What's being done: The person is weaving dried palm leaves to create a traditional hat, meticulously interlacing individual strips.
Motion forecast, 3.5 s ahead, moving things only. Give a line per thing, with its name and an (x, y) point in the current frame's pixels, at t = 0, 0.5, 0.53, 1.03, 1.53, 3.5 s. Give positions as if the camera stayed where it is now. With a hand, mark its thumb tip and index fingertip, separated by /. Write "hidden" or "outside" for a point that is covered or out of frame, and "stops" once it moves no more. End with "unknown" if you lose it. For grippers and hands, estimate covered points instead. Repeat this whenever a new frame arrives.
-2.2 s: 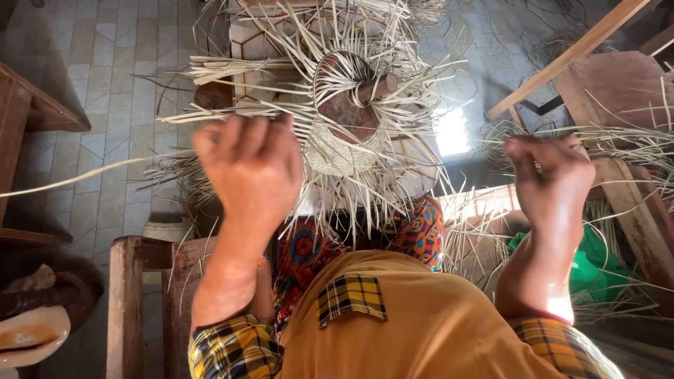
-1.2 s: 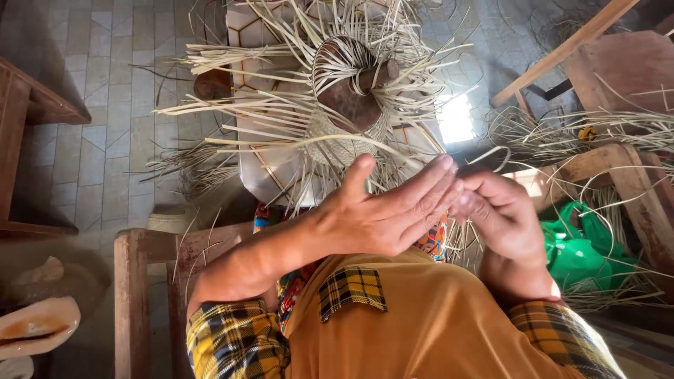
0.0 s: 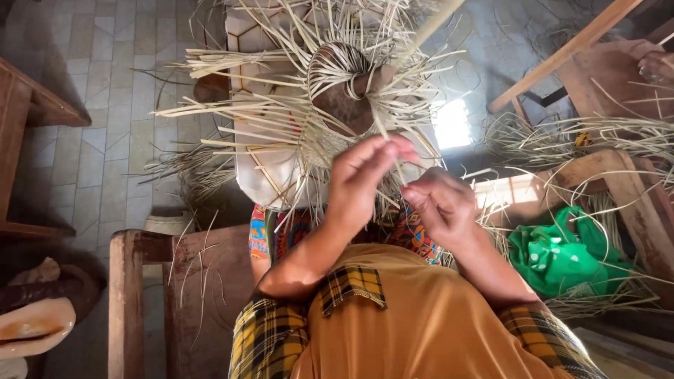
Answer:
long dried palm leaf strip: (395, 79) (337, 157) (336, 157) (393, 86) (364, 198) (260, 124)
left hand: (395, 150)/(412, 143) (292, 120)/(303, 109) (286, 119)/(297, 108) (374, 221)/(378, 205) (329, 202)/(296, 160) (243, 127)/(238, 118)
right hand: (410, 188)/(407, 192) (428, 233)/(426, 234) (429, 233)/(427, 234) (451, 222)/(445, 222) (439, 242)/(430, 241) (290, 120)/(282, 121)

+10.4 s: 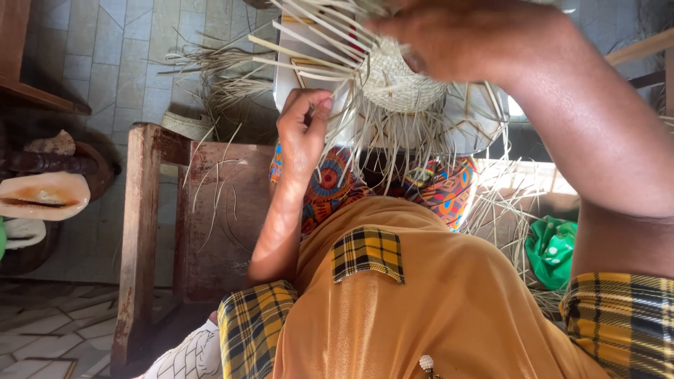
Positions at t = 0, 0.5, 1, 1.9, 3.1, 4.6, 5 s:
long dried palm leaf strip: (342, 84) (363, 96) (406, 79) (329, 39) (347, 64) (508, 186) (456, 176)
left hand: (327, 102)/(329, 96) (367, 128)/(372, 123) (361, 140)/(369, 137) (285, 94)/(289, 88) (275, 114)/(278, 110) (365, 197)/(390, 199) (452, 177)/(445, 186)
right hand: (427, 85)/(371, 52) (389, 66)/(366, 50) (406, 112)/(391, 102) (475, 34)/(465, 38) (381, 4)/(396, 25) outside (461, 178)/(451, 175)

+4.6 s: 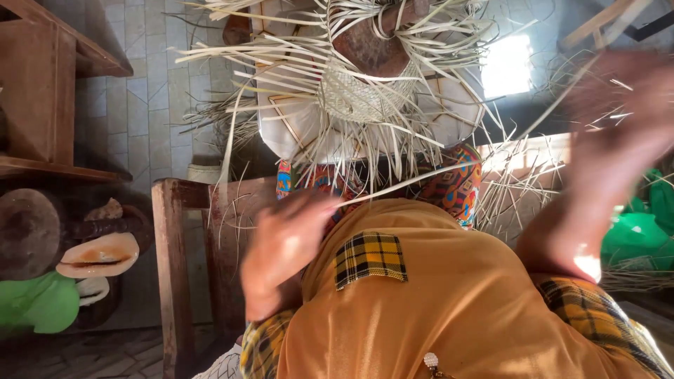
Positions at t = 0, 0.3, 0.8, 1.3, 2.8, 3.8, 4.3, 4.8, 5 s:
long dried palm leaf strip: (442, 171) (399, 171) (428, 114) (398, 148) (349, 115) (390, 111) (362, 163) (320, 141) (418, 127)
left hand: (319, 207)/(340, 205) (389, 173)/(388, 183) (270, 178)/(276, 175) (336, 163)/(340, 175) (260, 168)/(271, 163) (342, 176)/(348, 172) (349, 178)/(353, 180) (298, 187)/(304, 181) (390, 168)/(399, 167)
right hand: (594, 82)/(595, 76) (407, 172)/(398, 171) (583, 73)/(581, 68) (499, 91)/(494, 96) (506, 37)/(507, 22) unknown

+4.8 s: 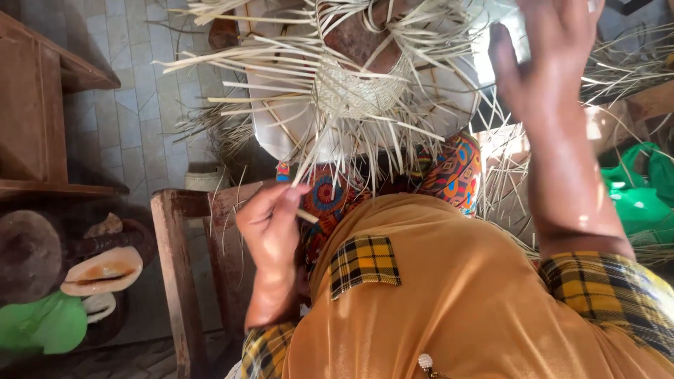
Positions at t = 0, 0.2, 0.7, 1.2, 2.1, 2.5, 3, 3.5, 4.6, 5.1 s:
long dried palm leaf strip: (319, 142) (418, 121) (438, 84) (421, 69) (470, 74) (487, 86) (493, 92) (496, 84) (500, 82) (526, 72)
left hand: (300, 191)/(305, 185) (393, 165)/(402, 164) (447, 134)/(459, 122) (425, 101)/(438, 94) (445, 133)/(451, 127) (446, 138)/(452, 143) (449, 139)/(457, 148) (455, 141)/(466, 139) (446, 144)/(457, 137) (454, 155)/(466, 148)

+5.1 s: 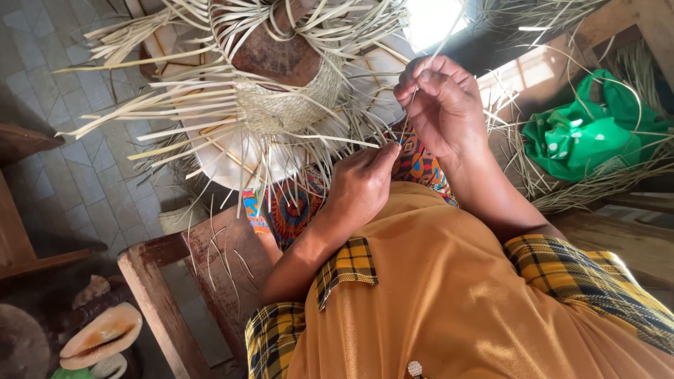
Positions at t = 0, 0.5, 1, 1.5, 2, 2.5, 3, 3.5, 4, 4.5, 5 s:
long dried palm leaf strip: (432, 58) (396, 78) (396, 96) (398, 121) (414, 93) (240, 230) (241, 240) (315, 229) (305, 166) (264, 167) (259, 233)
left hand: (389, 155)/(397, 146) (371, 150)/(380, 167) (364, 155)/(375, 172) (373, 169)/(384, 180) (336, 190)/(348, 201) (331, 193)/(321, 199) (24, 321)/(59, 353) (293, 238)/(297, 224) (192, 244)/(195, 237) (221, 242)/(229, 235) (242, 241)/(232, 244)

